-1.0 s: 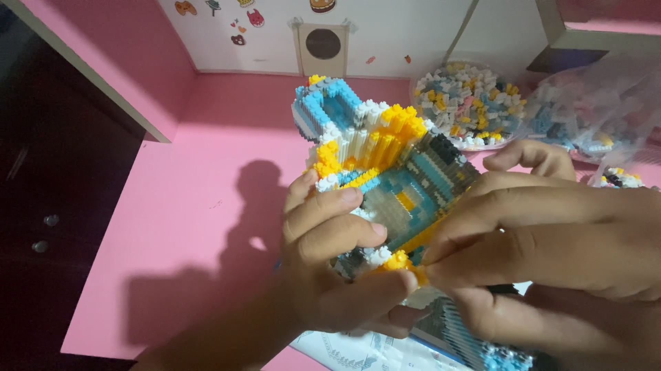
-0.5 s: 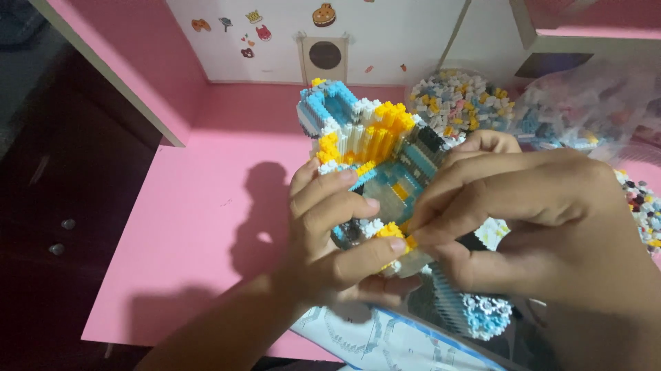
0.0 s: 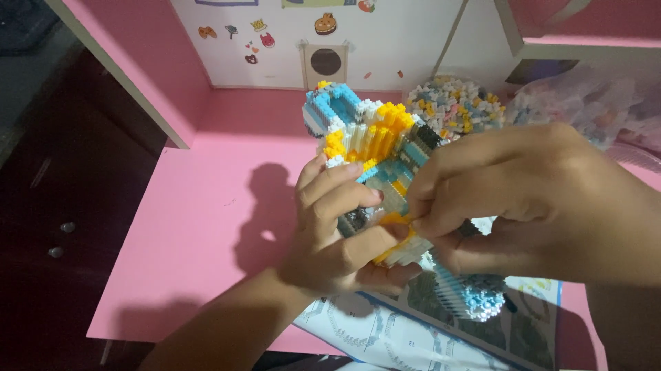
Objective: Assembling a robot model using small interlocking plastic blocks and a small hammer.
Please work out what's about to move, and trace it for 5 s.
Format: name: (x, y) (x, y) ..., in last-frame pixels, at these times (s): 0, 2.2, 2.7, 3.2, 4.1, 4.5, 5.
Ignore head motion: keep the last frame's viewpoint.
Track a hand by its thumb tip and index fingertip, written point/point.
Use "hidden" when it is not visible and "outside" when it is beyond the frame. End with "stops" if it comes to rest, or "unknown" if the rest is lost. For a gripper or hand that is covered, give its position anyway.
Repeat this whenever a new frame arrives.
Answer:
plastic block robot model: (390, 191) (383, 172) (379, 179) (384, 189) (393, 201) (398, 197) (398, 197)
small black hammer: (509, 304) (509, 304) (509, 304) (509, 304) (509, 304) (513, 267) (550, 214)
left hand: (417, 275)/(392, 231) (400, 250)/(398, 241) (410, 257)/(392, 232) (419, 264)/(397, 228) (406, 271)/(378, 217) (413, 271)/(388, 209) (414, 267)/(397, 246)

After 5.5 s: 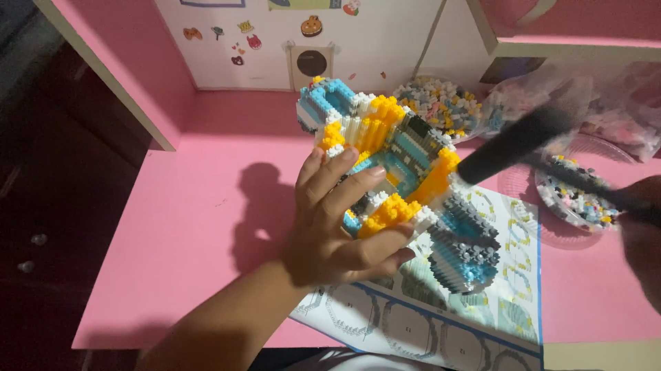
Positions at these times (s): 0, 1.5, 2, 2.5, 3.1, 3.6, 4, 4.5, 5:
plastic block robot model: (395, 180) (398, 181) (393, 172) (389, 170) (391, 171) (395, 167) (379, 163) (355, 189) (351, 199)
small black hammer: (558, 170) (498, 191) (530, 140) (439, 163) (430, 154) (487, 123) (506, 106) (553, 65) (553, 63)
left hand: (416, 235)/(399, 229) (420, 239)/(412, 223) (375, 225)/(342, 174) (373, 224)/(351, 167) (366, 229)/(316, 119) (372, 218)/(323, 112) (351, 214)/(304, 107) (312, 176)/(319, 95) (283, 181)/(291, 137)
right hand: (608, 205)/(594, 216) (586, 222)/(548, 223) (593, 197)/(592, 177) (526, 196)/(506, 185) (525, 190)/(515, 164) (565, 151)/(541, 176) unknown

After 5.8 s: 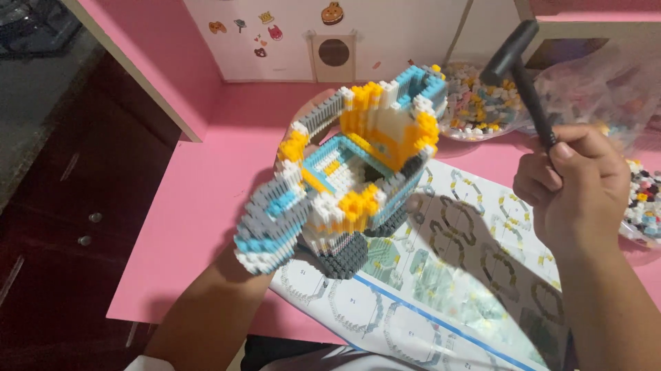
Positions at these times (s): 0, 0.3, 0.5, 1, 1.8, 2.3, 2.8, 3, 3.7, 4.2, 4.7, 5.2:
plastic block robot model: (346, 175) (355, 186) (353, 189) (370, 202) (364, 204) (365, 207) (365, 205) (365, 205) (370, 206) stops
small black hammer: (527, 88) (519, 82) (498, 46) (491, 84) (502, 66) (524, 48) (484, 91) (482, 84) (477, 66) (481, 78) (497, 50) (470, 98)
left hand: (321, 153)/(338, 94) (241, 182)/(329, 93) (280, 65)/(331, 60) (382, 123)/(365, 119) (389, 137)/(389, 75) (390, 128)/(389, 73) (392, 135)/(392, 69) (391, 140)/(389, 70) (393, 142)/(390, 56) (397, 137)/(392, 55) (400, 137)/(393, 65) (398, 140)/(391, 67)
right hand: (555, 148)/(553, 141) (564, 144)/(555, 144) (570, 98)/(561, 95) (566, 109)/(558, 109) (582, 115)/(574, 100) (594, 110)/(605, 94) (568, 127)/(563, 117) (570, 124)/(569, 111) (565, 114)/(587, 111) (567, 111)/(591, 107) (583, 111)/(557, 135) (545, 134)/(528, 162)

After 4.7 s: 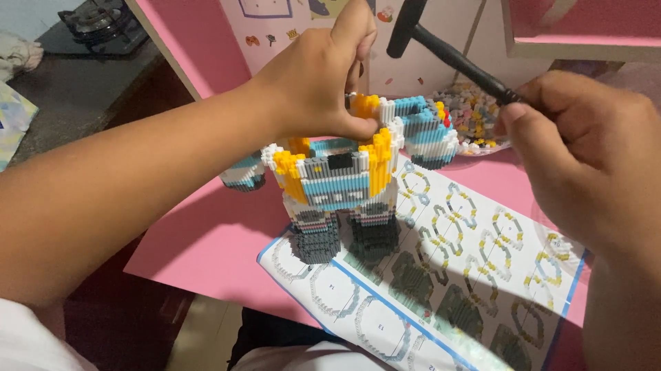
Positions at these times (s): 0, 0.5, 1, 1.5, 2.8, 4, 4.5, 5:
plastic block robot model: (340, 181) (340, 182) (339, 182) (340, 183) (339, 181) (342, 185) (347, 192) (355, 195)
small black hammer: (446, 54) (430, 95) (446, 46) (439, 55) (434, 72) (434, 89) (448, 85) (497, 81)
left hand: (375, 129)/(360, 62) (373, 131)/(359, 64) (376, 138)/(359, 63) (377, 135)/(361, 63) (376, 141)/(366, 72) (381, 136)/(365, 71) (384, 141)/(382, 74) (405, 145)/(368, 132)
right hand: (519, 108)/(501, 130) (493, 130)/(482, 156) (518, 110)/(504, 143) (528, 108)/(504, 132) (500, 131)/(502, 169) (503, 132)/(532, 166) (529, 119)/(509, 135) (592, 114)/(572, 149)

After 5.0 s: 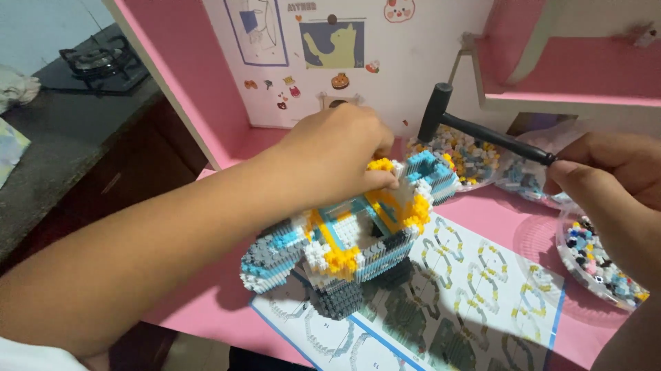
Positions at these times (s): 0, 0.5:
left hand: (397, 186)/(362, 173) (283, 169)/(329, 149)

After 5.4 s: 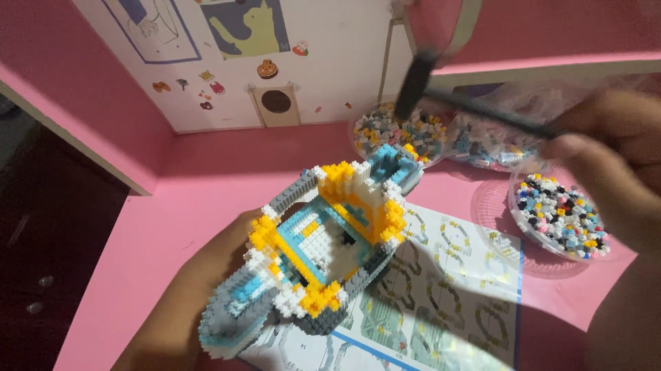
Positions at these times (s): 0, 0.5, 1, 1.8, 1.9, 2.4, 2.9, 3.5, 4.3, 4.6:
plastic block robot model: (320, 247) (322, 224) (324, 186) stops
small black hammer: (465, 106) (501, 102) (486, 151) (464, 123) (450, 105) (380, 123) (385, 121) (386, 61) (320, 118) (331, 124)
left hand: (284, 216)/(295, 228) (295, 247)/(316, 219) (307, 230)/(296, 188) (287, 207)/(298, 171) (289, 207)/(295, 170) stops
right hand: (555, 146)/(545, 156) (541, 171)/(528, 175) (564, 208)/(548, 204) (516, 180)/(513, 195) (515, 168)/(504, 190) (462, 156)/(458, 167) (466, 158)/(465, 178) (477, 112)/(468, 136) (408, 145)/(396, 155) (406, 155)/(406, 169)

